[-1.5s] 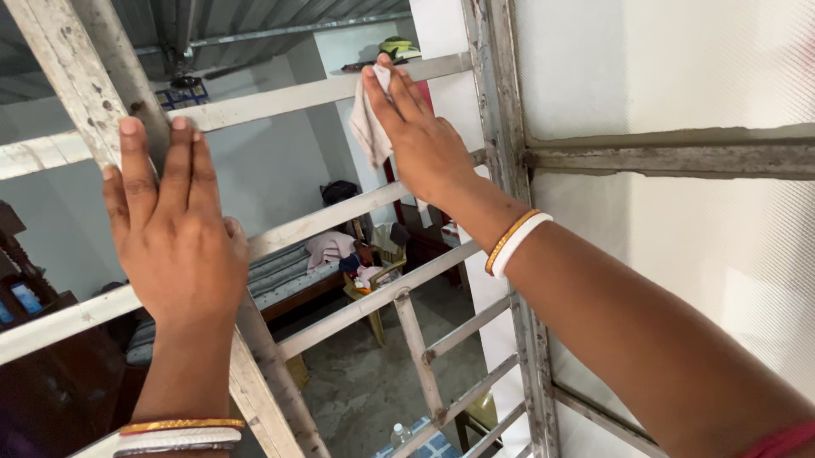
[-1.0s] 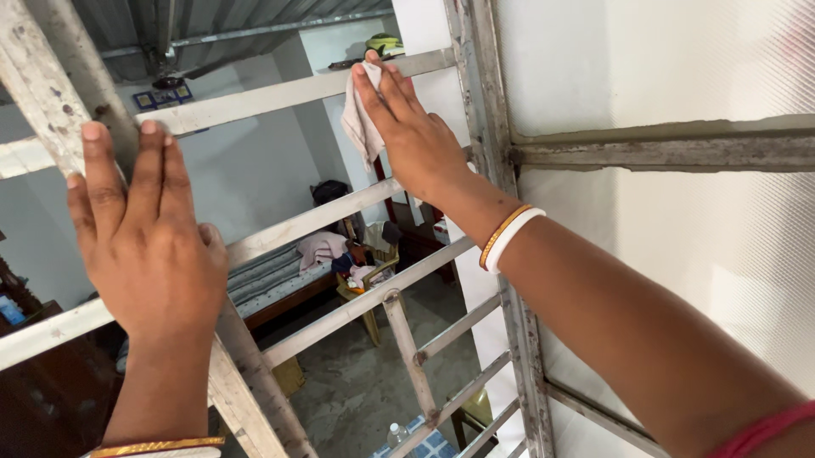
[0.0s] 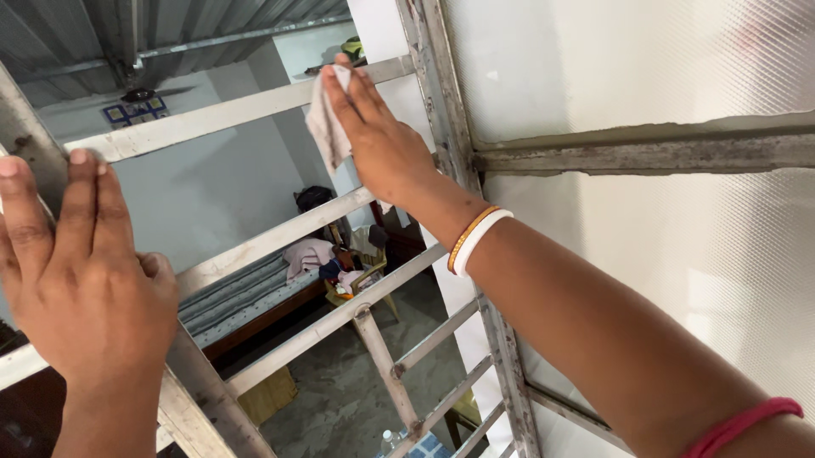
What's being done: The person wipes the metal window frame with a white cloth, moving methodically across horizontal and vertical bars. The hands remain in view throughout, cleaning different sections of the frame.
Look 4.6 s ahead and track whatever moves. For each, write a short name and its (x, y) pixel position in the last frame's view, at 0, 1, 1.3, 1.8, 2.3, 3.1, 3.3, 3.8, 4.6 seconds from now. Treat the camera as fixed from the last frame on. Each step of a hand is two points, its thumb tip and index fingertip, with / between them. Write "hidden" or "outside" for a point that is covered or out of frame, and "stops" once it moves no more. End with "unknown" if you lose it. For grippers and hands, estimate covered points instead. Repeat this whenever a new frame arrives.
white cloth: (327, 120) (350, 110) (326, 122) (341, 106) (362, 98) (387, 104) (380, 86) (393, 95) (408, 180)
left hand: (108, 264)/(97, 191) (111, 263)/(100, 190) (119, 260)/(98, 185) (111, 259)/(95, 180) (111, 262)/(92, 181) (125, 257)/(106, 187) (129, 261)/(111, 186) (125, 258)/(111, 190) (115, 254)/(105, 190)
right hand: (384, 138)/(326, 67) (391, 129)/(360, 57) (380, 132)/(326, 73) (386, 131)/(342, 62) (392, 113)/(365, 46) (404, 111)/(409, 60) (404, 83)/(395, 34) (409, 117)/(413, 101) (432, 189)/(423, 141)

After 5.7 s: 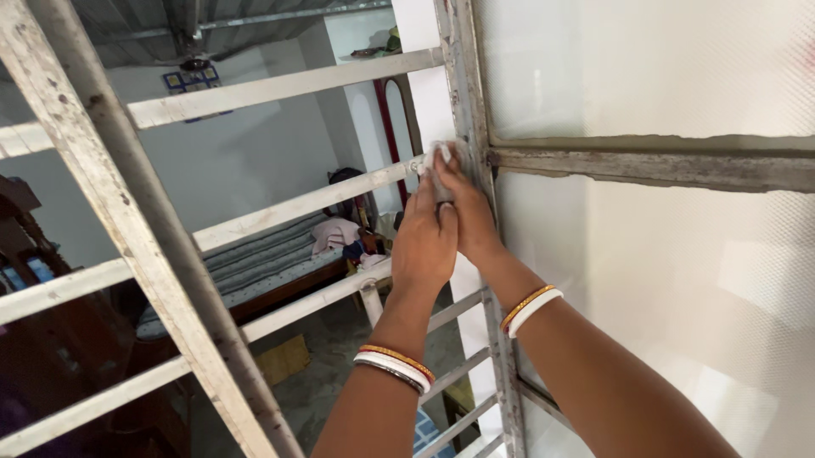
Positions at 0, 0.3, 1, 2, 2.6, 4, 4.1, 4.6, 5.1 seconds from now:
white cloth: (437, 165) (430, 162) (402, 172) (411, 159) (414, 167) (405, 156) (392, 162) (388, 170) (379, 177)
left hand: (444, 205)/(425, 170) (438, 200)/(423, 168) (417, 205)/(398, 177) (420, 205)/(422, 160) (423, 217)/(415, 175) (404, 204)/(401, 155) (402, 208)/(396, 157) (394, 216)/(389, 164) (389, 226)/(379, 172)
right hand: (436, 179)/(436, 148) (444, 163)/(434, 158) (412, 174)/(395, 167) (445, 229)/(441, 185) (410, 264)/(412, 229) (418, 272)/(412, 226) (417, 275)/(414, 235) (424, 275)/(416, 237) (424, 278)/(412, 242)

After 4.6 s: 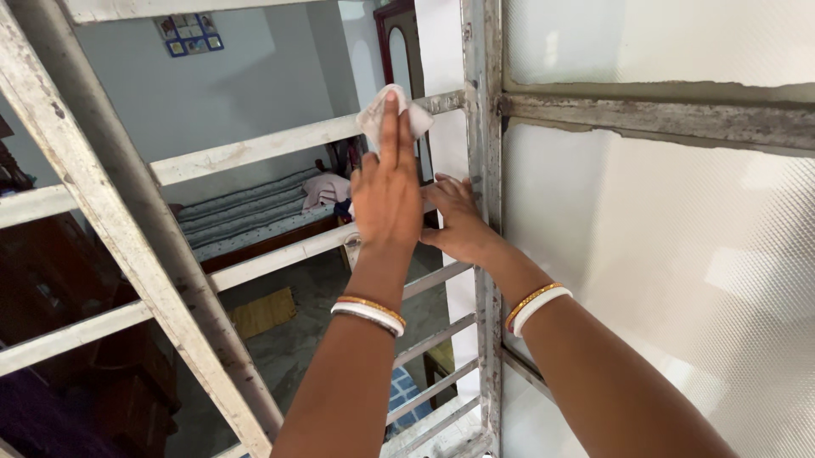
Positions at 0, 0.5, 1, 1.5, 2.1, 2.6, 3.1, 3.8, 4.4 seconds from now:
white cloth: (392, 117) (382, 124) (381, 130) (361, 132) (328, 141) (350, 138) (356, 132) (350, 139) (317, 145)
left hand: (394, 170)/(394, 111) (388, 180)/(382, 118) (380, 189)/(380, 124) (365, 187)/(360, 125) (349, 192)/(338, 130) (363, 190)/(358, 126) (369, 183)/(360, 122) (351, 193)/(349, 128) (332, 206)/(311, 131)

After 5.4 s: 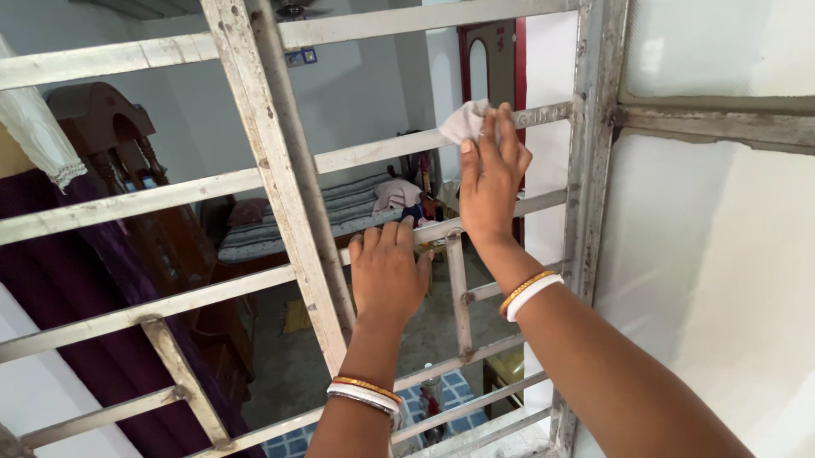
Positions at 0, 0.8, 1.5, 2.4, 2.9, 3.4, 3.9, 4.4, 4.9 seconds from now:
white cloth: (469, 125) (486, 133) (448, 145) (466, 144) (452, 143) (452, 145) (429, 149) (405, 158) (404, 156)
left hand: (428, 255)/(407, 217) (419, 272)/(404, 225) (416, 273)/(403, 227) (419, 273)/(404, 223) (418, 273)/(405, 220) (418, 280)/(407, 222) stops
right hand: (468, 147)/(482, 116) (494, 142)/(498, 115) (453, 157)/(454, 127) (468, 155)/(472, 125) (456, 153)/(457, 126) (456, 157)/(458, 130) (432, 163)/(428, 135) (418, 176)/(406, 147) (414, 174)/(408, 144)

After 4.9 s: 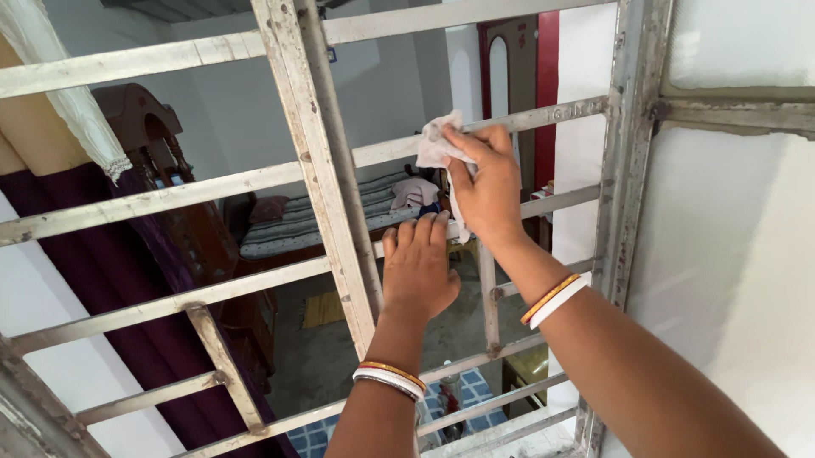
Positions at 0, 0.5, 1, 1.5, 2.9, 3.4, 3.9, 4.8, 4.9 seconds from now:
white cloth: (442, 146) (466, 140) (462, 142) (446, 140) (428, 146) (413, 151) (404, 158) (368, 160) (380, 152)
left hand: (450, 274)/(442, 212) (335, 175)/(300, 138) (323, 152)/(300, 151) (325, 155)/(300, 149) (322, 158)/(297, 148) stops
right hand: (451, 164)/(446, 133) (467, 150)/(468, 122) (463, 155)/(465, 124) (451, 153)/(452, 122) (433, 155)/(431, 129) (418, 158)/(419, 141) (410, 167)/(405, 150) (377, 177)/(370, 154) (385, 163)/(378, 142)

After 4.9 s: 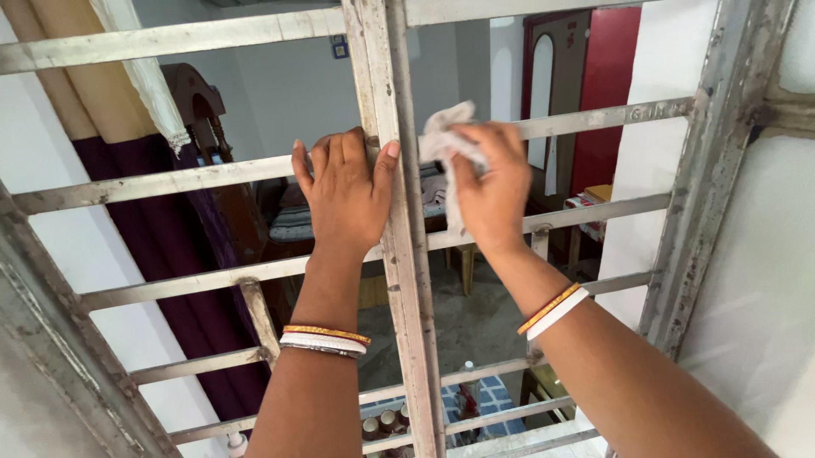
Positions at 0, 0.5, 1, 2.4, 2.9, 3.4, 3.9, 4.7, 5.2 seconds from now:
white cloth: (448, 141) (429, 135) (429, 82) (400, 159) (419, 139) (419, 138) (427, 210) (453, 229) (442, 234)
left hand: (392, 147)/(362, 134) (391, 145)/(361, 131) (373, 135)/(365, 132) (378, 168)/(355, 110) (405, 202)/(394, 154) (401, 229)/(369, 195) stops
right hand: (451, 152)/(448, 130) (435, 148)/(437, 124) (442, 92)/(436, 60) (430, 178)/(393, 160) (434, 193)/(416, 163) (442, 199)/(408, 160) (446, 257)/(412, 226) (480, 265)/(452, 231) (469, 280)/(436, 243)

